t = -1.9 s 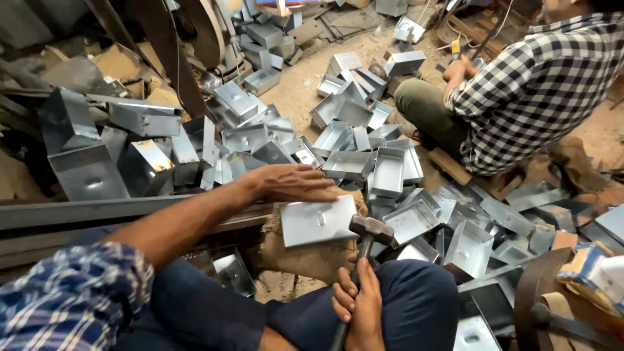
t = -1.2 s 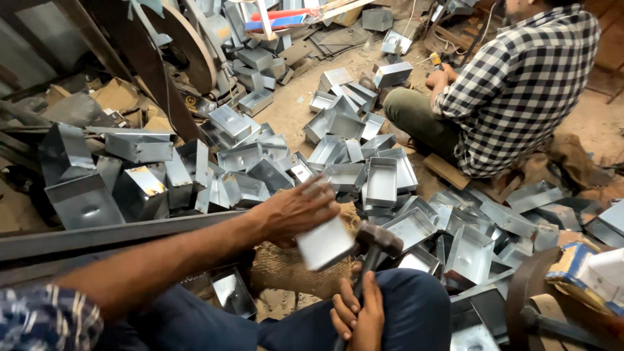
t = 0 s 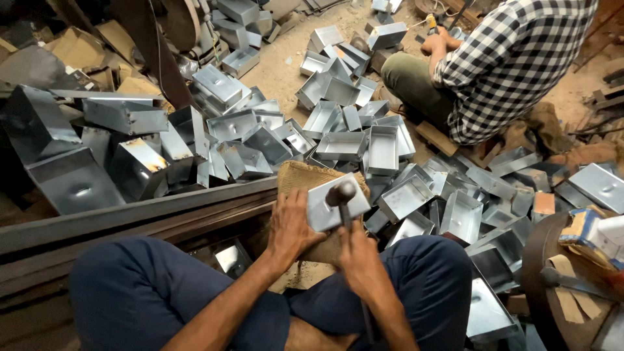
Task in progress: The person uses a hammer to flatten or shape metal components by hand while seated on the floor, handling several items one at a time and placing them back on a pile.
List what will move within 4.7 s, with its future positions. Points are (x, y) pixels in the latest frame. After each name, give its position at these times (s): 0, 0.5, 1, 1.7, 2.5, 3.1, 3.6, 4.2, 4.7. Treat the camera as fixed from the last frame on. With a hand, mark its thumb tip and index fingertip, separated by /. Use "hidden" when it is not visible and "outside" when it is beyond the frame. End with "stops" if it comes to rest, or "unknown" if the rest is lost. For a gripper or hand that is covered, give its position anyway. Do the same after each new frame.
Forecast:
steel hammer: (347, 226) (359, 216) (369, 206) (349, 233) (389, 249) (395, 240) (381, 242) (353, 221) (366, 204)
shiny sheet-metal box: (332, 205) (331, 203) (331, 201) (332, 200) (328, 205) (334, 172) (330, 199) stops
left hand: (325, 239)/(305, 188) (325, 235)/(305, 190) (326, 232)/(305, 184) (326, 232)/(305, 188) (303, 186)/(343, 214) (338, 203)/(325, 142) (329, 230)/(307, 186) (335, 236)/(309, 188) (331, 234)/(312, 190)
right hand: (341, 225)/(342, 227) (356, 210)/(348, 221) (360, 211)/(368, 207) (345, 228)/(344, 223) (400, 233)/(384, 235) (402, 240)/(384, 241) (387, 236)/(367, 240) (345, 216)/(348, 221) (363, 203)/(366, 199)

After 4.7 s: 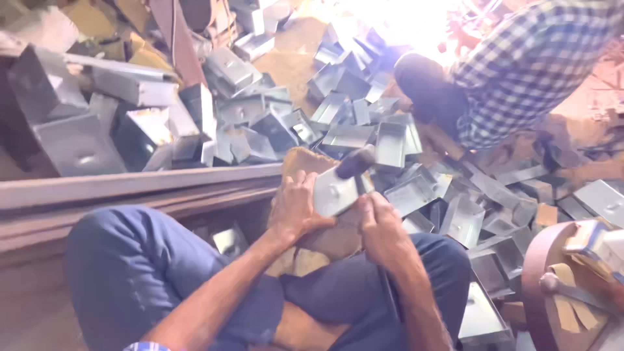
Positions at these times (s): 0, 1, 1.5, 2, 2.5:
steel hammer: (369, 197) (369, 206) (348, 220) (352, 209) (379, 226)
shiny sheet-metal box: (334, 191) (332, 191) (333, 192) (335, 190) (321, 169)
left hand: (330, 225)/(315, 180) (330, 225)/(311, 175) (332, 226)/(310, 178) (331, 225)/(312, 180) (312, 179)/(302, 157)
right hand: (366, 195)/(369, 192) (361, 209)/(362, 206) (340, 220)/(346, 222) (342, 224)/(355, 215) (387, 220)/(368, 220)

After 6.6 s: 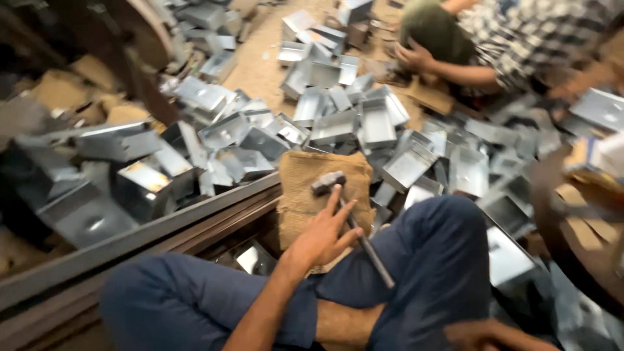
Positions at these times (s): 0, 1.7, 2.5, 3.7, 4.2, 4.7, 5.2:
steel hammer: (351, 220) (354, 222) (354, 222) (354, 224) (351, 220) (355, 217) (388, 197)
shiny sheet-metal box: (119, 144) (119, 144) (119, 144) (119, 144) (119, 144) (148, 118) (320, 169)
left hand: (360, 233)/(352, 199) outside/(466, 342) (308, 154)/(305, 144) (233, 171)/(229, 165) (193, 139)/(198, 123) (154, 139)/(154, 127) (315, 186)/(310, 177)
right hand: (485, 318)/(466, 303) (347, 161)/(363, 177) (241, 349)/(215, 292) (336, 213)/(347, 180) (337, 211)/(348, 179) (345, 200)/(341, 212) (397, 176)/(377, 187)

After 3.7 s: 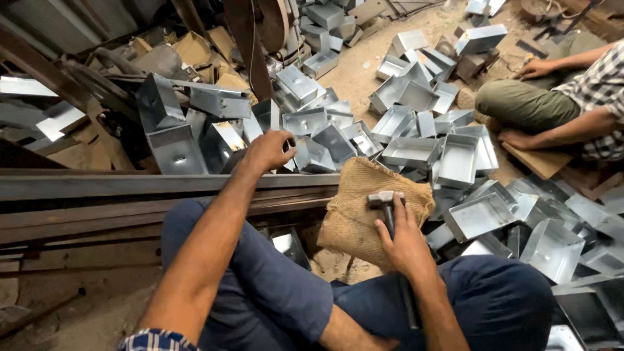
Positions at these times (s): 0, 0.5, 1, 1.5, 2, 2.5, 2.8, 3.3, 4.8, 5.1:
steel hammer: (393, 239) (392, 233) (396, 233) (439, 223) (431, 219) (409, 217) (431, 201) (413, 222) (409, 222) (414, 222)
shiny sheet-metal box: (220, 101) (220, 101) (238, 83) (377, 168) (375, 197) (386, 194) stops
left hand: (293, 152)/(291, 145) (268, 113)/(277, 99) (237, 103)/(240, 93) (367, 185)/(365, 176) (347, 208)/(319, 183) (372, 224)/(368, 173) (371, 227)/(368, 174) (371, 227)/(367, 174) (370, 227)/(367, 173) (375, 230)/(367, 169)
right hand: (379, 222)/(400, 193) (380, 220)/(402, 193) (392, 213)/(383, 224) (457, 205)/(430, 210) (439, 207)/(423, 204) (406, 214)/(412, 198) (419, 205)/(442, 184) (403, 220)/(417, 201) (400, 221)/(406, 218) (406, 217)/(409, 215)

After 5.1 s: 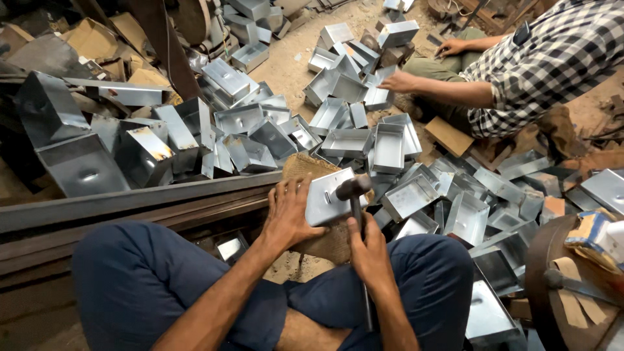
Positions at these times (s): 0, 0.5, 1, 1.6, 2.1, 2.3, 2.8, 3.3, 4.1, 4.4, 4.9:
steel hammer: (359, 222) (378, 229) (381, 227) (384, 232) (370, 191) (357, 184) (373, 229) (376, 231) (385, 231) (375, 230) (379, 195)
shiny sheet-metal box: (328, 198) (330, 198) (324, 200) (322, 193) (324, 187) (322, 188) (323, 186) (314, 199) (325, 183) (328, 193) (327, 194)
left hand: (323, 234)/(309, 173) (326, 228)/(318, 172) (311, 230)/(327, 162) (306, 197)/(344, 175) (338, 221)/(299, 176) (337, 221)/(299, 176) (338, 222)/(297, 176) (305, 180)/(347, 167) (336, 217)/(305, 165) (336, 225)/(303, 172) (326, 229)/(305, 180)
right hand: (352, 218)/(354, 215) (386, 213)/(367, 216) (382, 215)/(367, 215) (393, 219)/(375, 217) (363, 196)/(364, 201) (347, 185)/(354, 187) (375, 210)/(361, 218) (385, 210)/(372, 215) (404, 210)/(381, 213) (381, 212)/(364, 216) (362, 198)/(364, 205)

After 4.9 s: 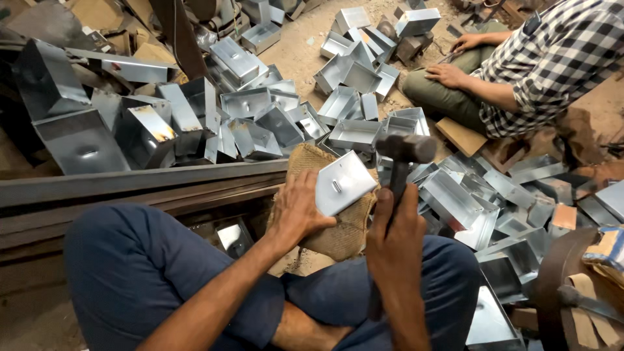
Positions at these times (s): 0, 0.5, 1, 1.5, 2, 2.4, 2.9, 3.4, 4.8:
steel hammer: (396, 193) (392, 185) (377, 240) (380, 244) (380, 242) (382, 239) (384, 240) (376, 227) (365, 281)
left hand: (334, 223)/(315, 171) (333, 222)/(314, 171) (333, 221)/(311, 168) (322, 165)/(338, 135) (314, 164)/(356, 200) (309, 197)/(345, 143) (334, 214)/(320, 160) (327, 220)/(305, 174) (325, 219)/(306, 177)
right hand: (378, 195)/(379, 203) (377, 188)/(375, 197) (378, 222)/(364, 229) (389, 217)/(374, 223) (394, 217)/(378, 221) (404, 217)/(382, 218) (388, 215)/(378, 225) (377, 217)/(363, 224) (363, 282)/(357, 272)

